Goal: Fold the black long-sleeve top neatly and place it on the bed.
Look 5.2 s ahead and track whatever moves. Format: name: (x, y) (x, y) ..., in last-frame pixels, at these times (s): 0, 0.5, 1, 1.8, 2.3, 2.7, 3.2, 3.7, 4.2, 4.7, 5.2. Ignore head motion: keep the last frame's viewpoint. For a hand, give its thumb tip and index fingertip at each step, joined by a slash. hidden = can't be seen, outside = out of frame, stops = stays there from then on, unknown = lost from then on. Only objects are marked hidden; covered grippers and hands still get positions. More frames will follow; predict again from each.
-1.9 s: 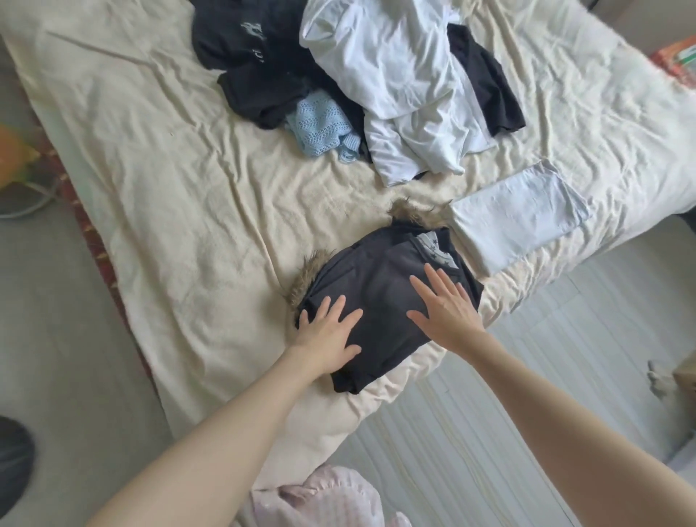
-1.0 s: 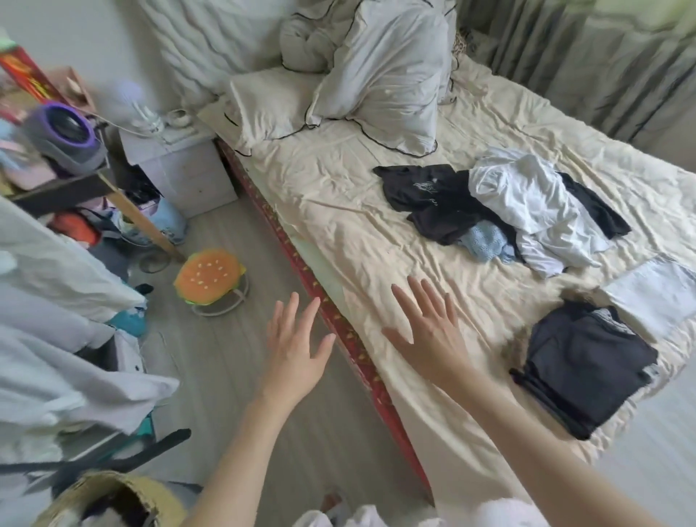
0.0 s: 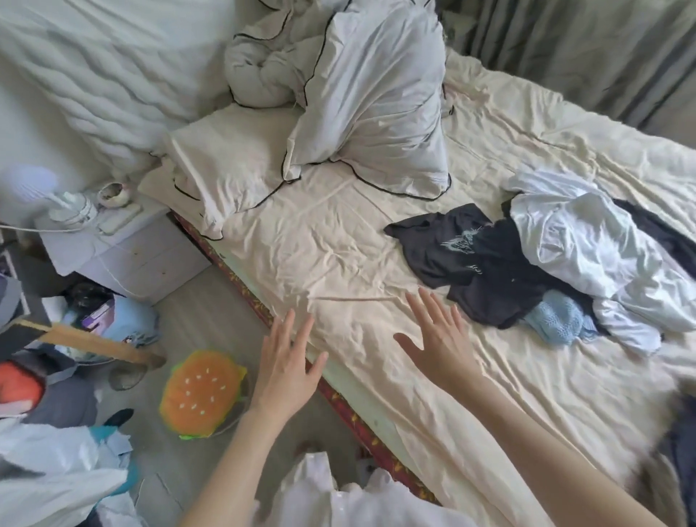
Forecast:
black long-sleeve top: (509, 272) (509, 272) (509, 272) (488, 253) (457, 246) (445, 241) (417, 187) (356, 149) (342, 112) (350, 123) (363, 127)
left hand: (324, 347)/(309, 308) (337, 266)/(344, 243) (377, 277)/(389, 254) (401, 257)/(400, 263) (410, 244)/(418, 242) (377, 251)/(384, 248) (387, 179)/(396, 152) (369, 75)/(370, 72) (371, 4)/(376, 3) (382, 19)/(381, 23) (346, 32)/(344, 39)
right hand: (395, 331)/(407, 289) (410, 271)/(434, 254) (469, 254)/(487, 239) (449, 257)/(447, 259) (410, 260)/(406, 261) (424, 256)/(423, 262) (420, 140)/(423, 148) (432, 94)/(423, 90) (384, 42)/(398, 23) (369, 55)/(386, 55) (423, 75)/(421, 75)

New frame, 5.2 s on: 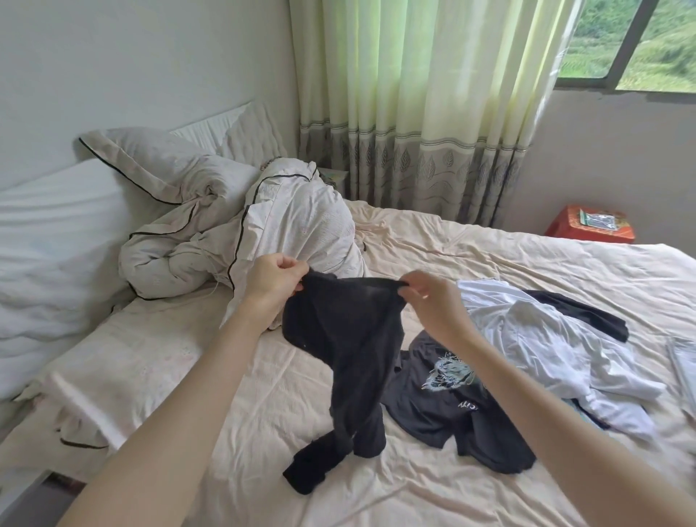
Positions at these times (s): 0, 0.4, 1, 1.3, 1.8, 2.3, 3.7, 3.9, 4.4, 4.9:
black long-sleeve top: (353, 348) (363, 370) (342, 369) (313, 359) (323, 351) (333, 353) (332, 394) (334, 467) outside outside
left hand: (305, 260)/(305, 268) (365, 267)/(366, 259) (338, 252)/(348, 250) (311, 224)/(328, 224) (250, 219)/(265, 212) (264, 249)/(268, 248) (154, 306)/(158, 309) (135, 363)/(151, 363) outside (148, 386)/(153, 377)
right hand: (402, 287)/(397, 285) (373, 253)/(368, 253) (358, 255)/(352, 255) (319, 285)/(306, 283) (392, 268)/(391, 267) (415, 251)/(417, 253) (430, 276)/(425, 285) (451, 308)/(440, 315) (676, 522)/(661, 501) (428, 331)/(439, 328)

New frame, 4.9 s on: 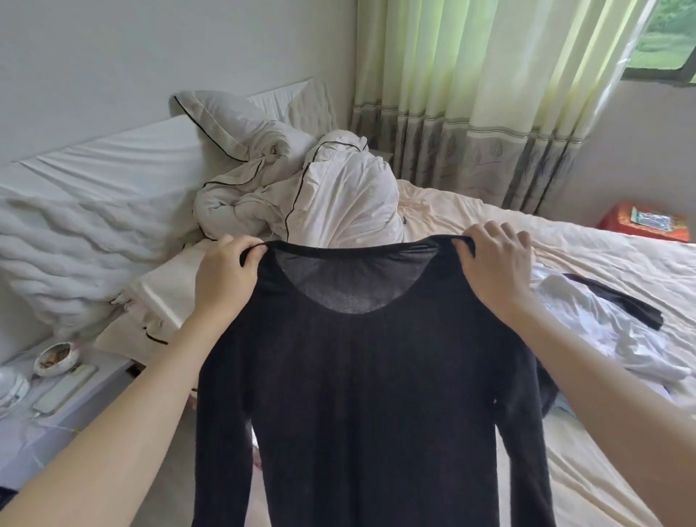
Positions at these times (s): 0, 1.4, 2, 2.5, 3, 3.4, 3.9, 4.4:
black long-sleeve top: (370, 397) (347, 356) (350, 367) (330, 365) (319, 359) (322, 361) (320, 363) (314, 358)
left hand: (259, 244)/(260, 243) (306, 299)/(304, 291) (248, 360)/(239, 355) (227, 360)/(217, 359) (220, 348)/(216, 347) (220, 345)/(220, 348) (215, 340)/(216, 343) (216, 353)/(223, 352)
right hand: (464, 234)/(473, 238) (375, 294)/(381, 289) (308, 377)/(310, 361) (300, 380)/(305, 363) (260, 363)/(260, 371) (235, 358)/(234, 363) (258, 363)/(251, 365) (243, 354)/(238, 362)

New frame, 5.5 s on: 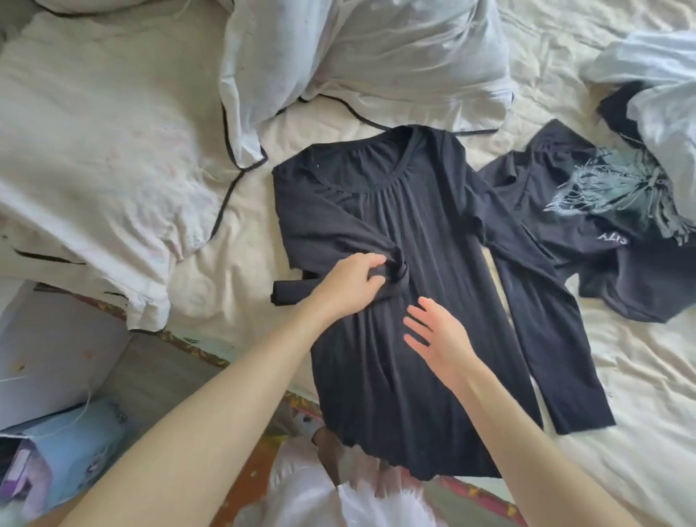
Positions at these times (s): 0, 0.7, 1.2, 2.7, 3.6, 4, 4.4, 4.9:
black long-sleeve top: (402, 299) (406, 297) (404, 287) (405, 291) (377, 271) (388, 281) (393, 294) (413, 294)
left hand: (380, 275)/(383, 256) (330, 291)/(326, 278) (446, 319)/(447, 305) (300, 301)/(303, 296) (273, 263)/(272, 264) (317, 310)/(316, 319) (302, 325)/(289, 327) (387, 306)/(390, 317)
right hand: (422, 302)/(414, 299) (435, 341)/(438, 309) (505, 309)/(494, 322) (438, 253)/(434, 247) (298, 175)/(300, 180) (403, 258)/(409, 252) (479, 305)/(478, 297) (513, 293)/(511, 299)

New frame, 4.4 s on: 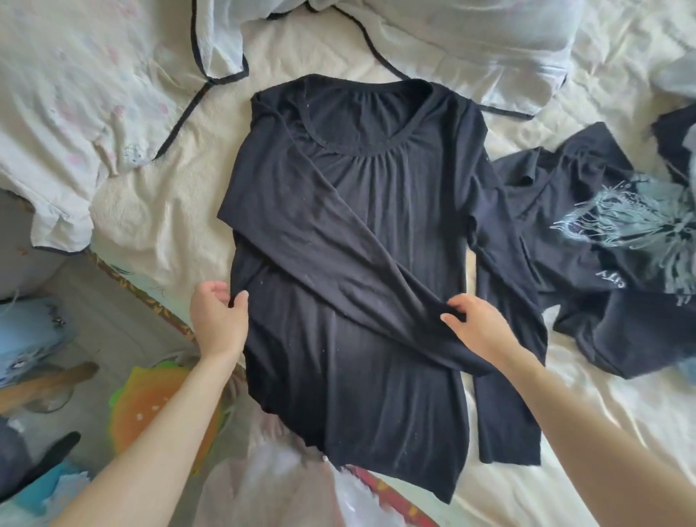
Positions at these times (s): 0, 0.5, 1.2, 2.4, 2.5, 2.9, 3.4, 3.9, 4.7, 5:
black long-sleeve top: (353, 277) (375, 284) (370, 285) (377, 276) (377, 276) (385, 277) (386, 271) (363, 271) (352, 275) (361, 265)
left hand: (241, 287)/(226, 285) (344, 288)/(343, 302) (366, 319)/(362, 328) (404, 363)/(391, 364) (417, 364)/(407, 344) (414, 366)/(414, 336) (463, 275)/(463, 290) (359, 299)/(359, 285) (328, 240)/(333, 225) (427, 159)/(422, 138)
right hand: (444, 312)/(447, 303) (484, 311)/(479, 317) (461, 351)/(479, 360) (531, 383)/(536, 373) (541, 377)/(558, 367) (587, 356)/(578, 359) (488, 355)/(481, 352) (463, 348)/(458, 363) (453, 226)/(437, 229) (474, 222)/(463, 213)

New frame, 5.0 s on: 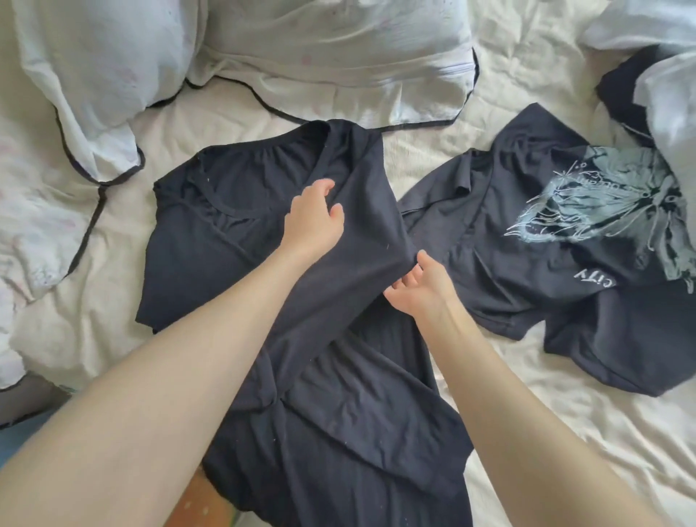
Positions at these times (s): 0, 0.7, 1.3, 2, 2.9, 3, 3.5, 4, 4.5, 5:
black long-sleeve top: (315, 321) (325, 303) (313, 320) (302, 345) (312, 344) (311, 345) (320, 325) (301, 364) (300, 388) (300, 429)
left hand: (336, 201)/(330, 178) (386, 143)/(386, 152) (272, 333)/(271, 313) (176, 505)/(169, 508) (214, 460)/(216, 449) (205, 470)/(207, 465) (214, 457)/(211, 434) (208, 519)/outside outside outside
right hand: (412, 251)/(395, 245) (429, 255)/(427, 248) (328, 352)/(330, 333) (261, 471)/(247, 470) (257, 470)/(260, 491) (264, 475)/(264, 492) (362, 495)/(367, 487) (445, 526)/(469, 526) outside outside

